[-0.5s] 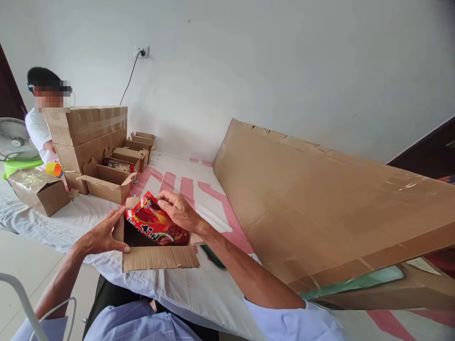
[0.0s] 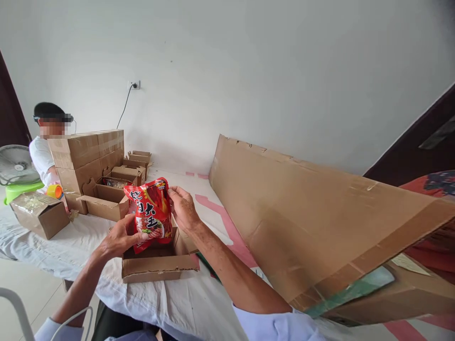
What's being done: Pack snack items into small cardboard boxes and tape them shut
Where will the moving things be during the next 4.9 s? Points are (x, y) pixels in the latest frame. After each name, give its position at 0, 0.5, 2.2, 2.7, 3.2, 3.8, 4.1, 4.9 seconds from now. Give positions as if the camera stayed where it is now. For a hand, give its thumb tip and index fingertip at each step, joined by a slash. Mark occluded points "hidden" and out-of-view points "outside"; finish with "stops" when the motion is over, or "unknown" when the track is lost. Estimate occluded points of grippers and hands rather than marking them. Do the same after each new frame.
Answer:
red snack packet: (150, 214) (151, 213) (155, 207) (153, 206) (129, 190) (89, 204) (94, 212) (102, 214)
left hand: (149, 235)/(150, 219) (148, 211)/(150, 208) (144, 209)/(135, 211) (143, 206)/(136, 210) (124, 197)/(119, 189) (84, 214)/(84, 211) (90, 218)/(91, 223) (110, 225)/(98, 216)
right hand: (165, 187)/(166, 193) (160, 213)/(153, 210) (165, 209)/(159, 216) (164, 206)/(163, 216) (136, 192)/(144, 203) (96, 206)/(92, 196) (111, 204)/(108, 192) (201, 231)/(198, 230)

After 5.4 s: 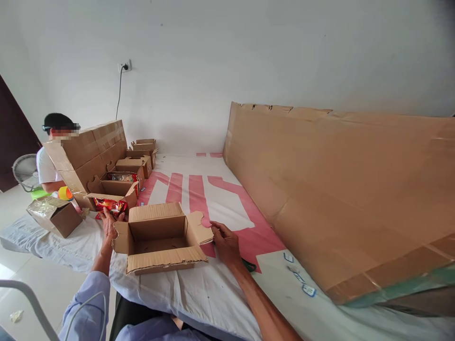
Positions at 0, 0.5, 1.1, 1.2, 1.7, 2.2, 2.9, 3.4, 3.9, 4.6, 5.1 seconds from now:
red snack packet: (111, 207) (115, 197) (117, 196) (114, 196) (113, 195) (113, 196) (108, 200) (108, 200) hidden hidden hidden
small open cardboard box: (161, 239) (161, 239) (161, 239) (161, 239) (161, 239) (161, 239) (163, 239) (125, 228) (101, 214) (96, 215) (96, 215)
left hand: (122, 214)/(106, 207) (124, 204)/(111, 199) (123, 204)/(115, 202) (122, 204)/(114, 202) (120, 206)/(113, 200) (119, 207)/(114, 201) (120, 237)/(121, 225) (107, 241)/(107, 238) (106, 226)/(92, 220) (68, 231)/(62, 222) (60, 214)/(52, 218)
right hand: (211, 225)/(208, 223) (211, 225)/(207, 224) (210, 225)/(208, 225) (211, 226)/(208, 225) (209, 228)/(205, 225) (208, 231)/(203, 226) (204, 238)/(201, 237) (156, 247)/(149, 242) (144, 247)/(137, 237) (157, 251)/(154, 251) (158, 250)/(155, 251)

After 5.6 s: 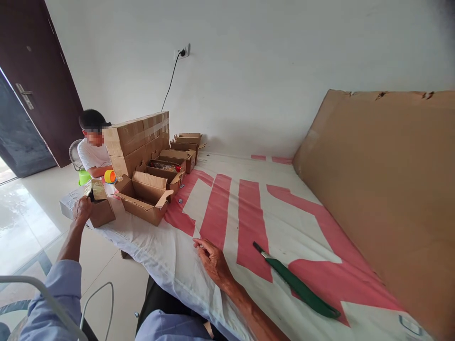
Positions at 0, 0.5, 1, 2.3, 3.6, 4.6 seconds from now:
small cardboard box with yellowish tape: (98, 204) (121, 221) (129, 225) (191, 249) (192, 252) (190, 247)
green utility knife: (297, 285) (297, 285) (297, 285) (294, 272) (187, 222) (223, 222)
left hand: (89, 199)/(92, 203) (116, 216)/(109, 215) unknown
right hand: (197, 247)/(191, 244) (179, 250)/(171, 241) (147, 261)/(150, 229) (291, 271)/(285, 269) (194, 224)/(195, 232) (221, 223)/(235, 230)

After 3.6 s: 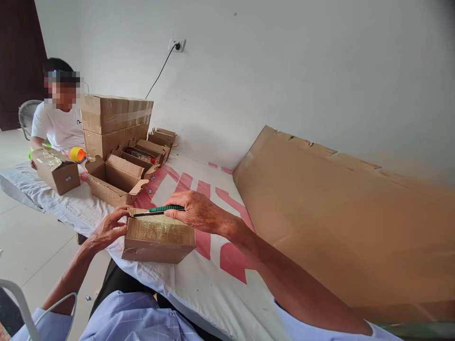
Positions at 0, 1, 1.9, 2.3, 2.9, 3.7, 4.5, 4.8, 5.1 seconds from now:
small open cardboard box: (117, 181) (117, 181) (117, 181) (117, 181) (131, 187) (136, 176) stops
small cardboard box with yellowish tape: (159, 237) (156, 233) (157, 228) (175, 229) (182, 233) (183, 231) (184, 234) stops
green utility knife: (165, 208) (193, 210) hidden hidden (241, 275) stops
left hand: (132, 227)/(138, 217) (130, 224)/(134, 216) (133, 244)/(138, 199) (153, 242)/(158, 199) (133, 205)/(121, 198) (129, 213)/(118, 205) (173, 233)/(169, 219) (175, 238)/(169, 220) (174, 249)/(168, 218)
right hand: (168, 211)/(167, 219) (188, 212)/(197, 219) (209, 237)/(207, 227) (195, 231)/(200, 213) (212, 222)/(207, 223) (215, 221)/(215, 214) (199, 229)/(196, 230) (191, 240)/(187, 232) (189, 241)/(184, 231)

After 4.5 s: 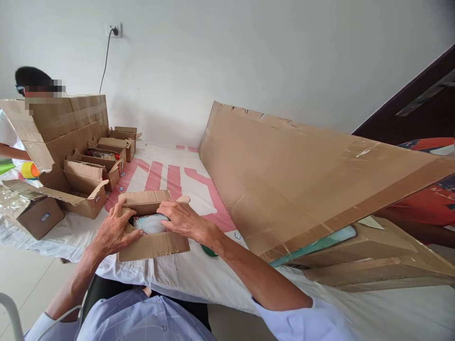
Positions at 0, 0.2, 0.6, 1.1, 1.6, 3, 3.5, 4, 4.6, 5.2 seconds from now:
pink and white soft pack: (151, 224) (148, 226) (147, 228) (146, 229) (147, 224) (132, 188) (136, 180) (140, 179) (141, 194) (150, 188)
left hand: (142, 230)/(138, 217) (144, 234)/(136, 218) (144, 245)/(135, 217) (144, 246)/(136, 216) (140, 245)/(132, 207) (137, 197)/(126, 177) (123, 178)/(117, 166) (118, 174)/(121, 168) (136, 167)/(133, 161) (140, 211)/(132, 190)
right hand: (166, 218)/(164, 220) (162, 231)/(158, 224) (161, 232)/(156, 224) (160, 234)/(149, 223) (162, 229)/(151, 221) unknown

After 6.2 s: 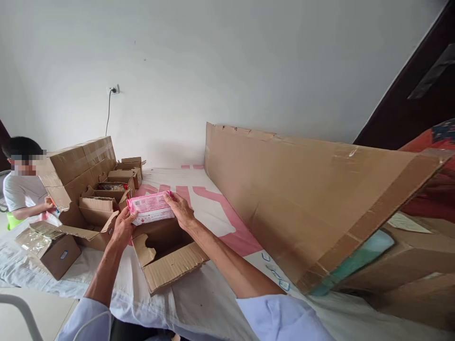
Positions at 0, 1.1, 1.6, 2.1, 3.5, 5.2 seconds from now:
small cardboard box with yellowish tape: (168, 252) (168, 252) (168, 252) (168, 252) (168, 252) (188, 265)
pink and white soft pack: (151, 207) (150, 209) (149, 208) (140, 201) (107, 274) (111, 281)
left hand: (139, 210)/(139, 204) (139, 210)/(140, 207) (139, 209)/(138, 204) (113, 203)/(132, 177) (103, 282)/(116, 257) unknown

